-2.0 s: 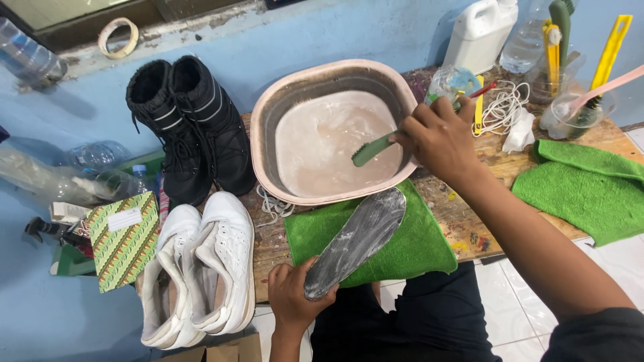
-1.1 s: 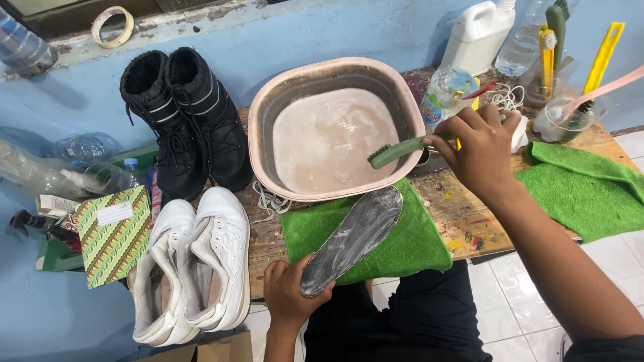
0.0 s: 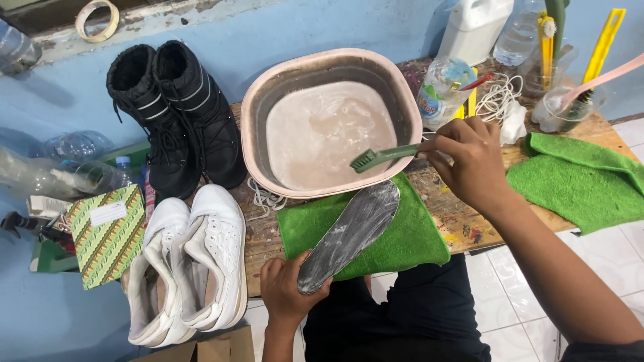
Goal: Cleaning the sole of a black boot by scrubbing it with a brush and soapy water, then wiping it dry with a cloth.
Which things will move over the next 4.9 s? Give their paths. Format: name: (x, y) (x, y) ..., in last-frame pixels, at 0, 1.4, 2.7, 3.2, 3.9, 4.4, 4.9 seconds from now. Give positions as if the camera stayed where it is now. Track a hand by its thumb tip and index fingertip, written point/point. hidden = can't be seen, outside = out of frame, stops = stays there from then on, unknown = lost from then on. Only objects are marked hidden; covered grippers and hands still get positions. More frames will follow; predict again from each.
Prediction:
dark green long-handled brush: (417, 150) outside (585, 104) stops
black insole with white perforated underside: (350, 235) (348, 240) (347, 237) (342, 241) (358, 236) (363, 233) (360, 239)
green microfiber cloth: (382, 239) (382, 239) (382, 239) (371, 245) (354, 259) (361, 249) (386, 229)
left hand: (330, 279)/(308, 255) (329, 279)/(306, 257) (328, 279)/(305, 256) (326, 284)/(302, 258) (339, 282)/(323, 247) stops
right hand: (419, 155)/(423, 150) outside (519, 190)/(499, 169) (420, 223)/(428, 229) (333, 290)/(337, 284) (357, 266)/(363, 256) (381, 236)/(389, 208)

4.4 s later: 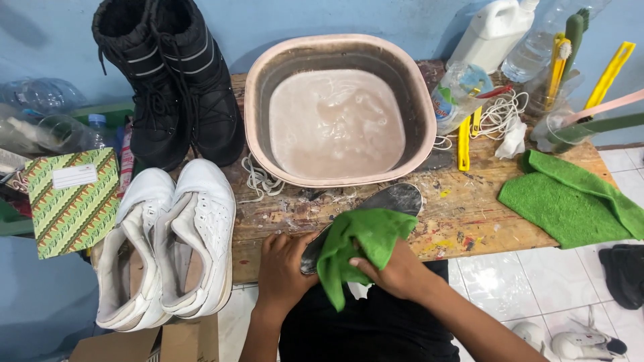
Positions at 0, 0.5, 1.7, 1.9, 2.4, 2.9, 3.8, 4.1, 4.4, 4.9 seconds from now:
green microfiber cloth: (362, 243) (390, 226) (385, 222) (400, 221) (448, 232) (349, 246) (366, 231) (353, 244) (342, 253) (365, 240)
left hand: (333, 267)/(315, 233) (330, 264)/(314, 235) (332, 265)/(314, 233) (330, 266)/(313, 234) (334, 271)/(314, 237) (316, 263)/(308, 246) (334, 268)/(314, 232) (306, 248)/(307, 241) (312, 249)/(308, 238) (312, 260)/(314, 240)
right hand: (353, 260)/(358, 250) (380, 232)/(389, 205) (379, 225)/(381, 224) (408, 218)/(408, 221) (425, 232)/(417, 232) (334, 279)/(333, 281) (367, 252)/(367, 254) (315, 261)/(320, 267) (331, 245)/(334, 253) (359, 261)/(355, 259)

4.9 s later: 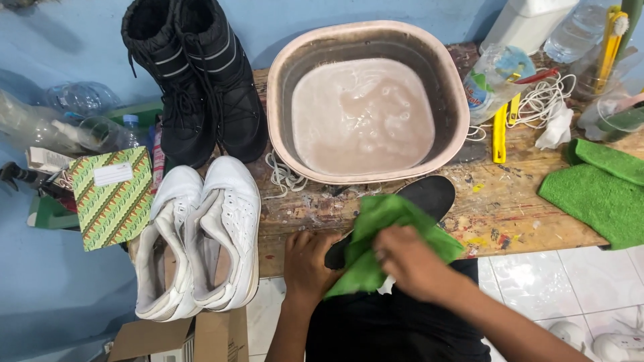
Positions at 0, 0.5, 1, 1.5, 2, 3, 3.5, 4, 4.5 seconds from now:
black insole with white perforated underside: (392, 220) (387, 223) (382, 225) (382, 232) (383, 235) (381, 209) (368, 220) (355, 237) (371, 219)
green microfiber cloth: (392, 239) (449, 212) (439, 214) (487, 233) (485, 235) (370, 242) (376, 240) (398, 230) (368, 247)
left hand: (338, 258)/(339, 238) (363, 262)/(338, 236) (360, 260)/(336, 238) (335, 264)/(347, 253) (344, 272)/(346, 255) (329, 249)/(315, 239) (343, 261)/(314, 245) (339, 268)/(316, 246) (329, 262)/(314, 250)
right hand: (385, 260)/(381, 257) (465, 215)/(457, 195) (423, 214)/(426, 214) (546, 237)/(545, 238) (543, 241)/(540, 235) (342, 280)/(343, 279) (363, 275)/(363, 270) (396, 241)/(399, 237) (356, 281)/(354, 274)

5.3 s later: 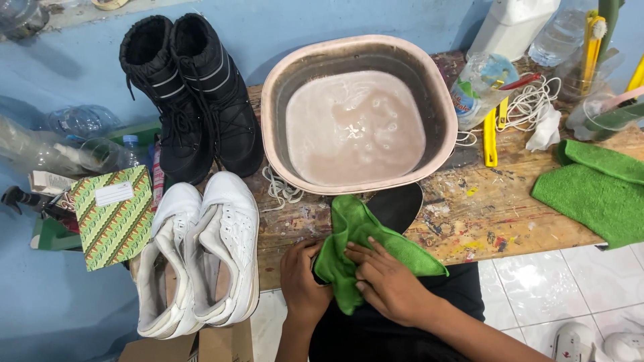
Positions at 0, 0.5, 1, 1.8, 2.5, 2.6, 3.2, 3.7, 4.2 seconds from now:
black insole with white perforated underside: (372, 221) (375, 228) (361, 236) (365, 232) (373, 222) (374, 222) (367, 234) (366, 232) (364, 228)
green microfiber cloth: (367, 249) (378, 245) (395, 231) (413, 235) (373, 249) (374, 250) (403, 232) stops
left hand: (342, 268)/(321, 246) (342, 267)/(323, 246) (351, 268)/(324, 248) (352, 266)/(325, 247) (327, 262)/(313, 242) (333, 260)/(316, 239) (356, 259)/(324, 238) (355, 262)/(327, 241) (354, 266)/(326, 245)
right hand: (358, 282)/(363, 283) (359, 275)/(352, 249) (394, 217)/(399, 224) (402, 213)/(404, 210) (348, 281)/(349, 282) (356, 280)/(354, 282) (416, 217)/(418, 221) (413, 219)/(416, 223) (413, 222)/(417, 226)

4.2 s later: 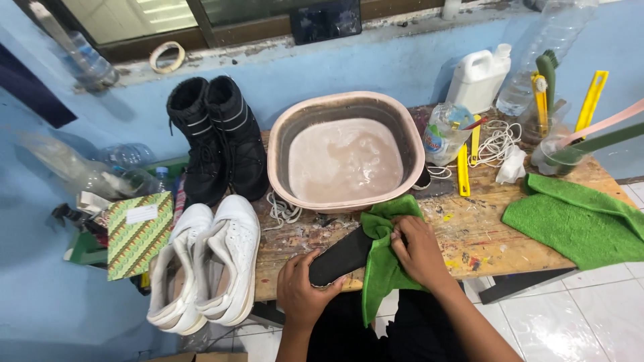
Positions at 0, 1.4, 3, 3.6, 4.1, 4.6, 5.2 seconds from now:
black insole with white perforated underside: (356, 248) (356, 237) (356, 237) (353, 242) (356, 247) (366, 251) (373, 251)
green microfiber cloth: (388, 246) (389, 245) (379, 248) (388, 247) (384, 243) (364, 250) (361, 244)
right hand: (394, 236)/(398, 240) (392, 229)/(396, 229) (388, 228)/(393, 228) (386, 235)/(395, 237) (384, 241)/(387, 238) (354, 268)/(340, 248) (320, 270)/(323, 264)

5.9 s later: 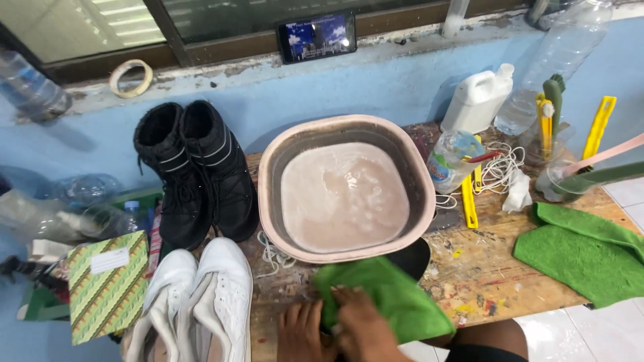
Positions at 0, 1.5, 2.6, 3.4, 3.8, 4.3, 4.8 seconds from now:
black insole with white perforated underside: (387, 271) (373, 279) (365, 287) (370, 286) (380, 279) (370, 298) (365, 299)
green microfiber cloth: (382, 297) (394, 298) (415, 290) (391, 300) (395, 301) (411, 293) (399, 295)
right hand: (343, 326)/(340, 309) (359, 325)/(355, 311) (415, 280)/(410, 272) (390, 330)/(391, 327) (351, 338)/(355, 330) (396, 291)/(395, 293) (391, 306)/(395, 306)

